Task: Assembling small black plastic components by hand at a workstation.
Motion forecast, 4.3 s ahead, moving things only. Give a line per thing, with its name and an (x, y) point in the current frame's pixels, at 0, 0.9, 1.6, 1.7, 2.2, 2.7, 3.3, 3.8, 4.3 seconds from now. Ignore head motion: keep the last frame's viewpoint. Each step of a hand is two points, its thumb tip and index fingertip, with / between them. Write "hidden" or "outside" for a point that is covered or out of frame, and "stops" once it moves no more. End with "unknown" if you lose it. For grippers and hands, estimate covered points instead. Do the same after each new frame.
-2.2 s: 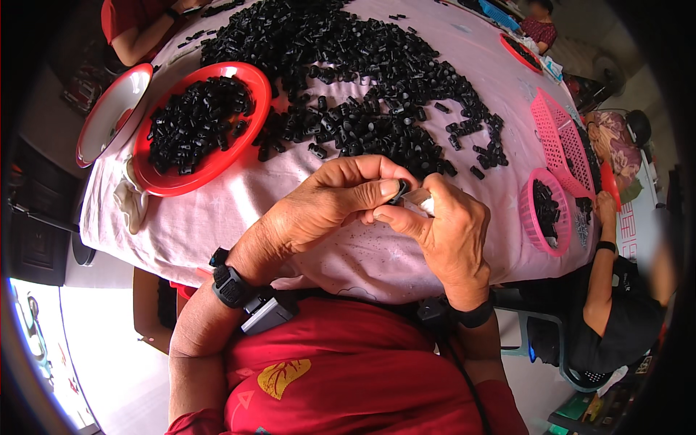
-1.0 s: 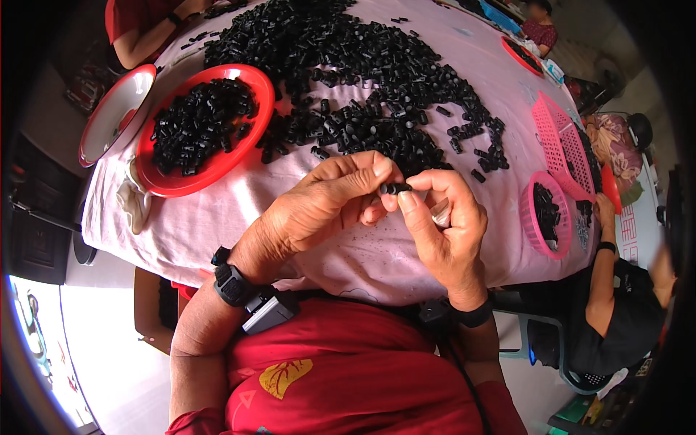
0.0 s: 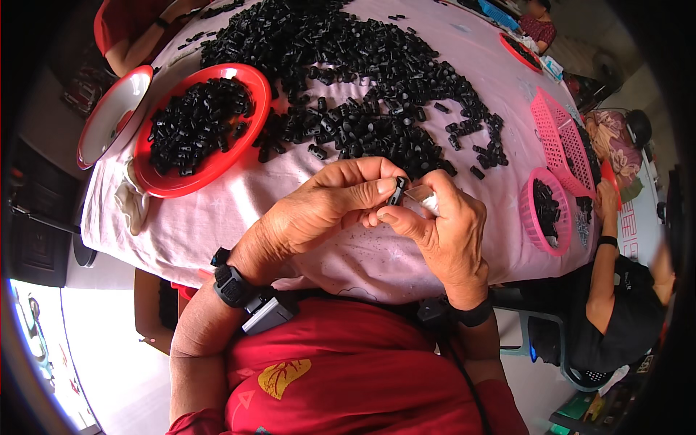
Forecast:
small blade with white wrapped handle: (427, 201) (424, 201) (424, 201) (424, 201) (437, 208) (451, 206) (432, 211) (427, 201) (423, 202)
small black plastic component: (397, 191) hidden (399, 190) (399, 190) (394, 190) (405, 176) (393, 179) (398, 192) (396, 192)
right hand: (374, 217)/(423, 199) (372, 217)/(426, 205) (373, 216)/(425, 202) (374, 215)/(426, 202) (390, 207)/(417, 180) (416, 186)/(425, 173) (389, 204)/(412, 193) (376, 216)/(422, 199) (377, 215)/(422, 199)

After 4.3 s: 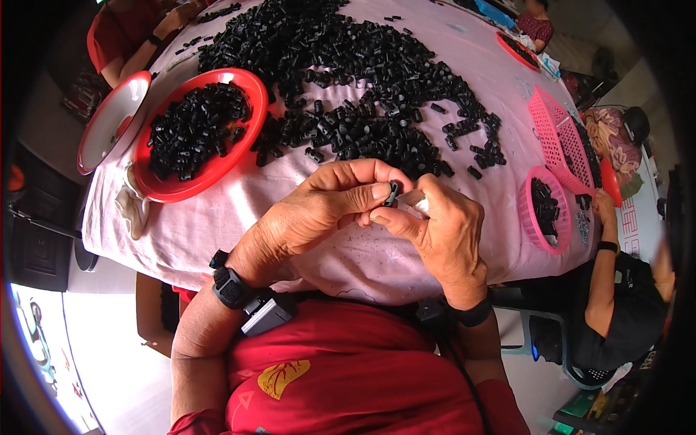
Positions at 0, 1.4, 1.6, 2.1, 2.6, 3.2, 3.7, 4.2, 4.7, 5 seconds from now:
small blade with white wrapped handle: (420, 203) (419, 204) (418, 203) (417, 204) (426, 211) (440, 209) (444, 209) (426, 236) (424, 213) (420, 207)
left hand: (386, 189)/(405, 186) (387, 191)/(403, 187) (387, 192)/(403, 188) (384, 194)/(402, 188) (387, 190)/(403, 189) (386, 199)/(399, 185) (382, 177)/(398, 174) (376, 177)/(395, 176) (388, 173)/(409, 186) (389, 186)/(408, 187)
right hand: (373, 218)/(419, 201) (375, 218)/(419, 202) (373, 217)/(418, 202) (370, 219)/(416, 205) (374, 219)/(413, 206) (400, 194)/(399, 181) (411, 192)/(412, 182) (385, 211)/(401, 182) (368, 225)/(408, 206) (369, 222)/(415, 206)

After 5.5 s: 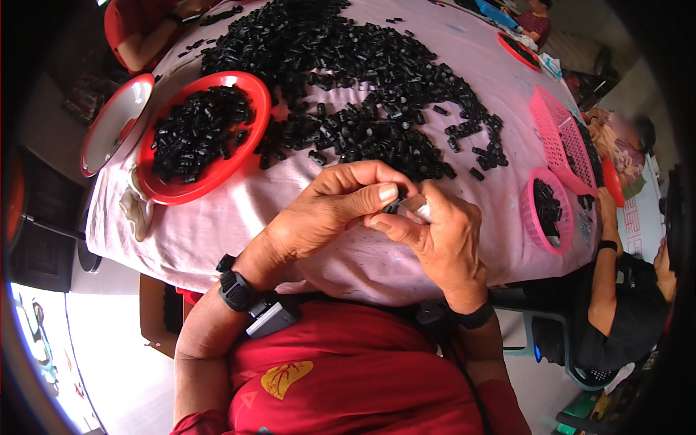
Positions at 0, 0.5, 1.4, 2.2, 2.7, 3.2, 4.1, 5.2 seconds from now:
small blade with white wrapped handle: (421, 209) (427, 203) (412, 183) (433, 211) (433, 212) (444, 202) (427, 206) (425, 207)
small black plastic component: (318, 158) (318, 158) hidden (398, 188) (396, 194) (401, 191) (401, 202) (401, 199)
left hand: (393, 191)/(411, 189) (232, 92)/(260, 87) (321, 159)/(328, 149) (387, 180)/(403, 180) (392, 177)/(407, 180) (390, 176)/(402, 176) (397, 191)/(412, 190) (395, 193)/(411, 189)
right hand: (375, 221)/(419, 207) (391, 207)/(424, 211) (414, 187)/(420, 196) (388, 209)/(413, 196) (397, 211)/(400, 210) (411, 198)/(409, 205) (379, 222)/(417, 205) (376, 220)/(423, 208)

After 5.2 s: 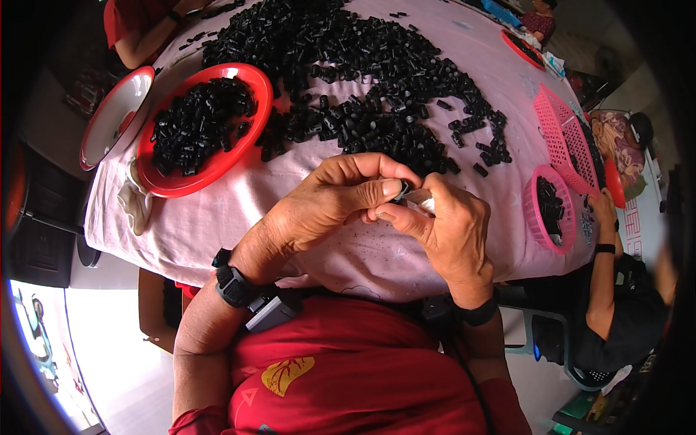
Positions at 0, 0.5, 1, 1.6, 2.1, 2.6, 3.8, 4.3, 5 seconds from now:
small blade with white wrapped handle: (425, 201) (429, 203) (426, 201) (440, 210) (437, 207) (429, 200) (423, 203) (415, 207) (434, 207)
left hand: (395, 186)/(412, 183) (393, 184)/(411, 183) (394, 186)/(411, 183) (388, 170)/(403, 167) (388, 173)/(401, 169) (396, 186)/(409, 184) stops
right hand: (376, 214)/(424, 202) (378, 218)/(423, 205) (375, 218)/(421, 203) (405, 201)/(409, 175) (392, 203)/(419, 189) (378, 214)/(424, 199) (375, 217)/(422, 201) (372, 223)/(412, 203) (385, 213)/(419, 200)

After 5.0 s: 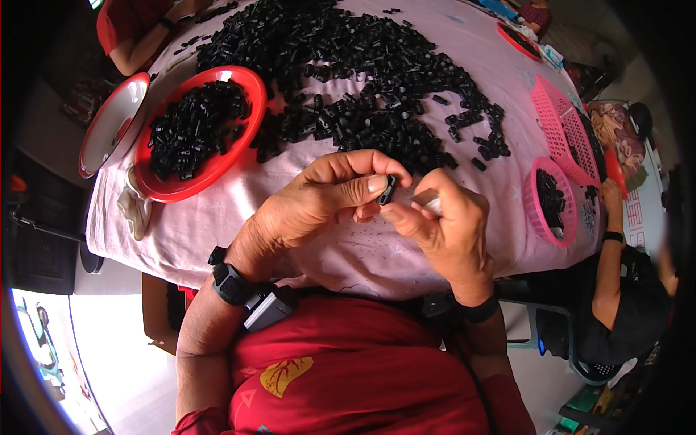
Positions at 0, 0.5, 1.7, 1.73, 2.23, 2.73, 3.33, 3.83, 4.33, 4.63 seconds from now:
small blade with white wrapped handle: (431, 203) (443, 203) (433, 211) (433, 209) (431, 206) (445, 204) (449, 208) (450, 205) (462, 193) (464, 190)
small black plastic component: (387, 190) (395, 176) (387, 184) (388, 183) (386, 186) (387, 201) (387, 203) (386, 206) hidden hidden
left hand: (386, 183)/(402, 184) (375, 164)/(395, 159) (381, 168)/(404, 173) (382, 169)/(405, 175) (382, 172)/(404, 169) (387, 178)/(399, 178) (387, 183)/(396, 175) (385, 180)/(397, 180) (192, 91)/(212, 80) (323, 139)/(332, 128)
right hand: (381, 210)/(416, 196) (405, 194)/(408, 172) (384, 208)/(412, 200) (381, 209)/(411, 200) (377, 214)/(412, 194) (403, 189)/(400, 179) (397, 201)/(402, 181) (407, 187)/(400, 187) (424, 175)/(419, 179) (424, 172)/(420, 176)

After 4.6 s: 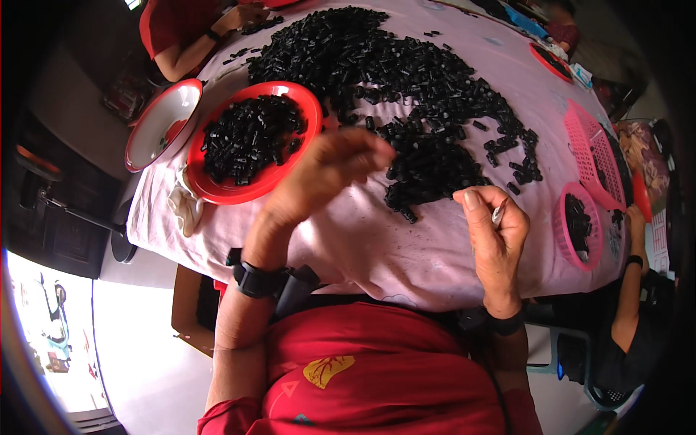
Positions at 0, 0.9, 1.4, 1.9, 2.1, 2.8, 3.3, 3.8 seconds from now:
small blade with white wrapped handle: (499, 213) (480, 218) (476, 223) (487, 211) (487, 211) (462, 215) stops
small black plastic component: hidden (425, 188) (439, 195) (441, 201) (440, 205) (433, 201) (435, 205) (437, 205)
left hand: (377, 161)/(385, 150) (416, 174)/(436, 178) (430, 188)/(444, 187) (428, 191)/(440, 193) (429, 195)/(439, 195) (422, 193)/(436, 192) (427, 196)/(442, 195) (428, 198)/(443, 194)
right hand: (465, 195)/(461, 199) (449, 203)/(447, 199) (443, 212)/(450, 201) (458, 197)/(454, 203) (458, 199)/(455, 206) (419, 229)/(450, 212) (417, 228)/(457, 216) (418, 227)/(460, 215)

